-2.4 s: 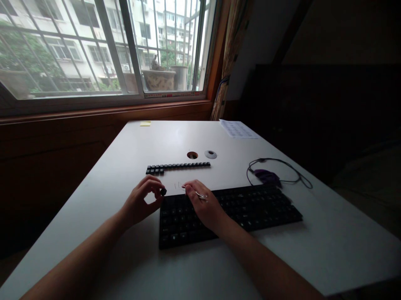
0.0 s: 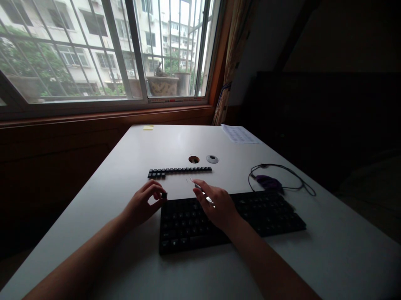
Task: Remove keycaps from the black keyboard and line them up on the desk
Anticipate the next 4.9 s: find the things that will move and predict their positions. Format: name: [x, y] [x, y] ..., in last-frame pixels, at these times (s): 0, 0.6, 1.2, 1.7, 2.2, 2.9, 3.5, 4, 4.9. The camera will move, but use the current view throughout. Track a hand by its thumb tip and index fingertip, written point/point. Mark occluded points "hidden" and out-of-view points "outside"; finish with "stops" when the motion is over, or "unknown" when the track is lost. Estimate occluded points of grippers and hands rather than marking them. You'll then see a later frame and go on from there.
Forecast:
wire keycap puller: [200, 189] [198, 193] [197, 195] [197, 195] [203, 192] [177, 197] [172, 200] [176, 190] [178, 184]
black keycap: [164, 195] [162, 190] [161, 193] [160, 193] [160, 194] [160, 194] [161, 192] [168, 181] [170, 177]
left hand: [164, 198]/[165, 195] [163, 193]/[163, 190] [160, 196]/[161, 193] [162, 196]/[161, 192] [156, 194]/[154, 193] [144, 178]/[139, 188] [145, 179]/[141, 190] stops
right hand: [196, 190]/[192, 182] [194, 191]/[190, 187] [191, 192]/[190, 195] [192, 192]/[190, 196] [200, 189]/[196, 189] [176, 194]/[165, 188] [167, 199]/[161, 189] [177, 188]/[170, 179] [180, 183]/[171, 174]

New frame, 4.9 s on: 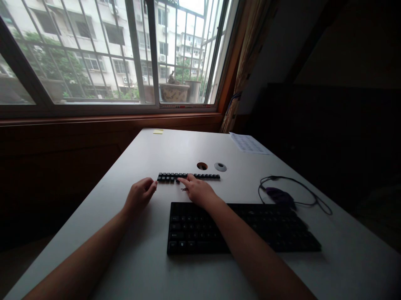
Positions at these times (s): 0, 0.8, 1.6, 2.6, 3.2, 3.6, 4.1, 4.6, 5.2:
wire keycap puller: [185, 189] [185, 188] [184, 189] [204, 180] [211, 200] [206, 201] [213, 198] [207, 199] [195, 200]
black keycap: hidden hidden hidden hidden hidden hidden hidden [196, 214] [177, 207]
left hand: [157, 183]/[153, 192] [159, 184]/[154, 193] [160, 185]/[156, 192] [167, 204]/[170, 205] [168, 206]/[170, 207] [166, 206]/[169, 207] [166, 206]/[169, 207] [170, 206]/[173, 206] [176, 211]/[177, 204]
right hand: [188, 189]/[179, 178] [188, 187]/[177, 177] [188, 188]/[177, 178] [201, 171]/[197, 179] [210, 191]/[211, 200] [201, 203]/[205, 205] [214, 186]/[213, 195] [209, 191]/[208, 197] [202, 198]/[197, 196]

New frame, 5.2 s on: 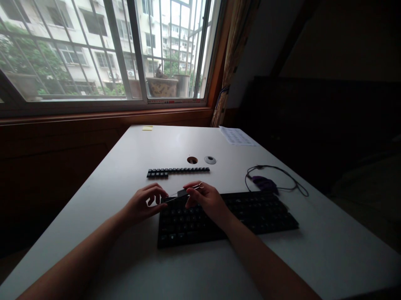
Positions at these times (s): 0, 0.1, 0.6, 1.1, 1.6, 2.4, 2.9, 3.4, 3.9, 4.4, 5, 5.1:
wire keycap puller: [182, 193] [182, 193] [189, 187] [193, 190] [189, 194] hidden hidden hidden [185, 194] [183, 188] [180, 182] [180, 182]
black keycap: [166, 201] [166, 201] [165, 199] [166, 196] [168, 197] [169, 203] [169, 201] [171, 201] [179, 193] [178, 183] [175, 183] [175, 183]
left hand: [166, 205]/[167, 199] [166, 205]/[167, 199] [167, 203]/[169, 201] [164, 196]/[165, 197] [166, 199]/[166, 200] [168, 207]/[167, 205] [167, 205]/[166, 204] [167, 205]/[169, 205] [163, 199]/[169, 199] stops
right hand: [189, 190]/[185, 189] [189, 190]/[185, 188] [195, 182]/[193, 183] [199, 183]/[191, 187] [182, 199]/[179, 198] [175, 205]/[174, 205] [175, 206]/[171, 202] [173, 208]/[173, 201] [182, 196]/[178, 191] [184, 183]/[181, 184] [184, 181]/[175, 177] [184, 181]/[176, 178]

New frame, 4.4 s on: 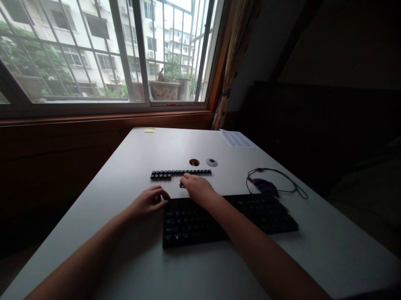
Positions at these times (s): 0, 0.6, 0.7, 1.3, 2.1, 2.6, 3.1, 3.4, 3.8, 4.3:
wire keycap puller: [187, 190] [184, 183] [184, 183] hidden hidden hidden [181, 185] [182, 181] [180, 185] [179, 184]
black keycap: [182, 185] [178, 184] [178, 184] [178, 183] [177, 184] [177, 184] [176, 178] stops
right hand: [188, 185]/[184, 186] [187, 183]/[178, 179] [187, 183]/[179, 180] [181, 184]/[178, 182] [181, 186]/[178, 184] [180, 186]/[177, 183] [177, 185]/[176, 176] [179, 181]/[177, 175] [180, 184]/[174, 177] [178, 186]/[172, 176]

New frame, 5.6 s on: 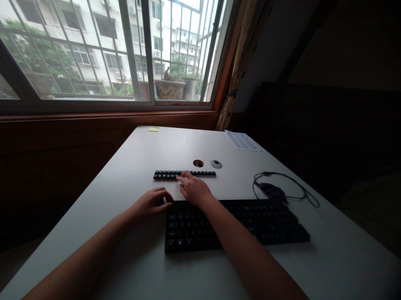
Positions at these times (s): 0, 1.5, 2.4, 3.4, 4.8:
wire keycap puller: [183, 184] [216, 198] [219, 199] [196, 203] [235, 193]
black keycap: hidden hidden hidden [177, 206] [163, 187]
left hand: [171, 204]/[172, 203] [169, 204]/[171, 204] [168, 204]/[170, 204] [176, 210]/[178, 204] [166, 192]/[164, 188]
right hand: [181, 186]/[177, 178] [217, 181]/[219, 197] [220, 184]/[230, 199] [204, 194]/[203, 212] [229, 187]/[232, 196]

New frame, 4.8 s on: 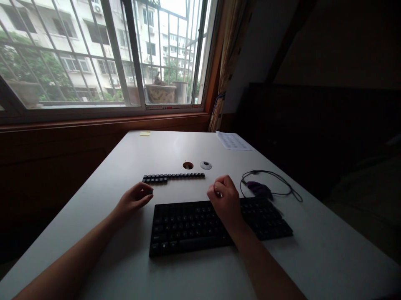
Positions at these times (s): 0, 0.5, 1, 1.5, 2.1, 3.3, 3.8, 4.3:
wire keycap puller: [219, 193] [204, 196] [197, 201] [195, 204] [193, 207] [204, 197] [184, 195] [183, 188]
black keycap: [150, 192] [152, 192] [152, 191] [150, 194] [150, 194] [167, 199] [167, 199] [172, 189]
left hand: [153, 196]/[151, 192] [154, 196]/[152, 191] [155, 195]/[151, 191] [155, 195]/[150, 192] [155, 196]/[149, 194] [172, 203]/[165, 198] [170, 201]/[167, 198] [170, 200]/[167, 194]
right hand: [213, 188]/[216, 196] [203, 196]/[206, 198] [194, 200]/[198, 202] [193, 203]/[197, 205] [193, 203]/[195, 206] [195, 197]/[194, 198] [173, 199]/[172, 195] [173, 191]/[174, 188]

